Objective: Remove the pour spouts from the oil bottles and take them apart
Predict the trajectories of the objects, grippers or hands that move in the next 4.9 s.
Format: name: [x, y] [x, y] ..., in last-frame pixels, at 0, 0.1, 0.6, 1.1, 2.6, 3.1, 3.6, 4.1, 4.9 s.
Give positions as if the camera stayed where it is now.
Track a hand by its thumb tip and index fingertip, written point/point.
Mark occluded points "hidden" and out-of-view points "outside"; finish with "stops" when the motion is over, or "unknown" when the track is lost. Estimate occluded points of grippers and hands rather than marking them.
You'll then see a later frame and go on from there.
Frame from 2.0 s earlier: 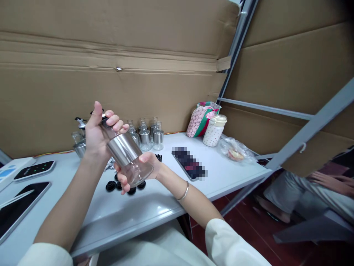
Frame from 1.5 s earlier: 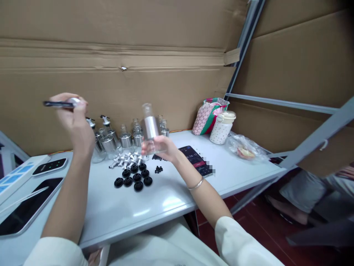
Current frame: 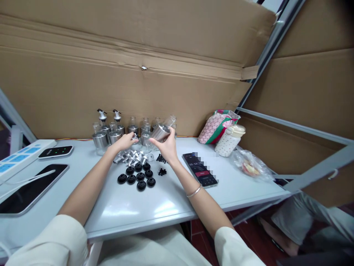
glass oil bottle with steel sleeve: [161, 132] [152, 132] [133, 127] [131, 135] [134, 140] stops
silver pour spout body: [134, 137] [133, 132] [108, 102] [105, 101] [141, 123] [139, 127] [146, 128] [134, 127] [138, 168]
black spout lever: [135, 130] [135, 130] [102, 98] [99, 97] hidden [143, 125] [150, 124] [158, 132] [166, 158]
left hand: [138, 139]/[134, 139] [137, 134]/[133, 135] [115, 102]/[112, 103] [112, 100]/[109, 99] [144, 116]/[141, 125] [144, 135]/[142, 136] [149, 132]/[142, 133] [140, 128]/[135, 136] [143, 168]/[142, 168]
right hand: [150, 139]/[164, 128] [143, 139]/[158, 125] [126, 130]/[132, 121] [127, 137]/[131, 129] [142, 118]/[140, 121] [135, 125]/[142, 125] [154, 112]/[151, 125] [157, 131]/[159, 135] [167, 157]/[164, 158]

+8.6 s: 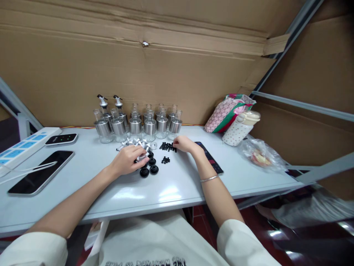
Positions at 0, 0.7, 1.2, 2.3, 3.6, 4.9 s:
right hand: [174, 146]/[174, 148] [174, 147]/[172, 147] [174, 145]/[172, 147] [175, 148]/[174, 149] [171, 146]/[171, 142] [166, 143]/[164, 144]

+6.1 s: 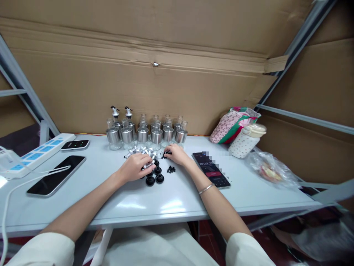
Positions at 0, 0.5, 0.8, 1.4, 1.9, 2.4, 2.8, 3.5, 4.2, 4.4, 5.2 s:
silver pour spout body: [148, 165] [148, 165] [148, 166] [149, 165] [148, 165] [150, 160] [152, 159] [149, 158] stops
small black spout plug: hidden hidden hidden hidden hidden hidden [159, 152] [172, 159] [166, 162] [166, 163] [174, 160]
left hand: [155, 165]/[150, 166] [154, 165]/[150, 167] [154, 165]/[150, 167] [154, 165]/[150, 167] [154, 166]/[150, 167] [154, 164]/[152, 162] [155, 162]/[152, 160] [152, 161]/[150, 158] [153, 161]/[150, 159] stops
right hand: [165, 155]/[164, 153] [167, 155]/[165, 152] [168, 153]/[165, 151] [169, 154]/[165, 150] [166, 155]/[164, 154] [154, 155]/[157, 164] [158, 150]/[167, 158] [175, 162]/[174, 162] [167, 163]/[166, 163] [168, 164]/[166, 164] [176, 162]/[175, 165]

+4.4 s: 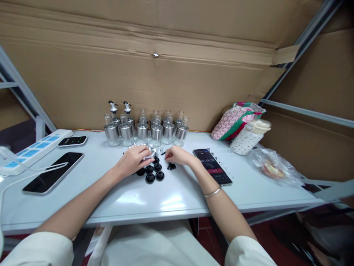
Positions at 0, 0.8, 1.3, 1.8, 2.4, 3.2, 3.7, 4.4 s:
silver pour spout body: [148, 157] [148, 157] [148, 158] [148, 159] [148, 159] [149, 154] [152, 153] [119, 130]
small black spout plug: [166, 160] [174, 157] [172, 162] [172, 163] stops
round black spout collar: hidden hidden hidden hidden hidden [155, 154] [157, 154] [177, 130]
left hand: [152, 159]/[149, 157] [153, 160]/[149, 158] [153, 161]/[150, 160] [153, 161]/[150, 160] [153, 161]/[150, 160] [149, 156]/[151, 151] [152, 156]/[152, 154] [126, 129]/[122, 141]
right hand: [168, 161]/[166, 161] [176, 159]/[175, 161] [173, 162]/[173, 163] [171, 160]/[174, 162] [172, 161]/[173, 164] [157, 152]/[155, 155] [156, 146]/[160, 155] [172, 134]/[169, 134]

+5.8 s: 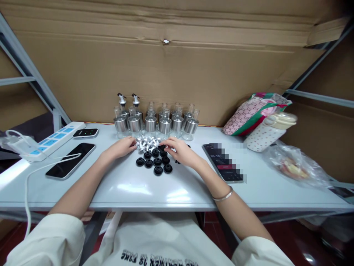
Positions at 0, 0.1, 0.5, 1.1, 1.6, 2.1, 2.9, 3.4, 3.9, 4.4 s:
silver pour spout body: [135, 144] [135, 144] [135, 144] [134, 143] [141, 137] [151, 140] [150, 138] [159, 141] [154, 145] [155, 148]
left hand: [136, 146]/[134, 146] [137, 146]/[135, 148] [136, 146]/[135, 147] [130, 148]/[131, 148] [140, 137]/[139, 140] [149, 135]/[146, 143] [149, 133]/[144, 141] [158, 147]/[159, 142] [157, 146]/[155, 153] [158, 154]/[156, 145]
right hand: [166, 149]/[159, 147] [165, 150]/[157, 149] [162, 158]/[153, 158] [161, 158]/[153, 157] [159, 149]/[155, 140] [159, 143]/[153, 140] [158, 136]/[153, 131] [161, 135]/[160, 136] [157, 140]/[159, 146] [160, 137]/[166, 147]

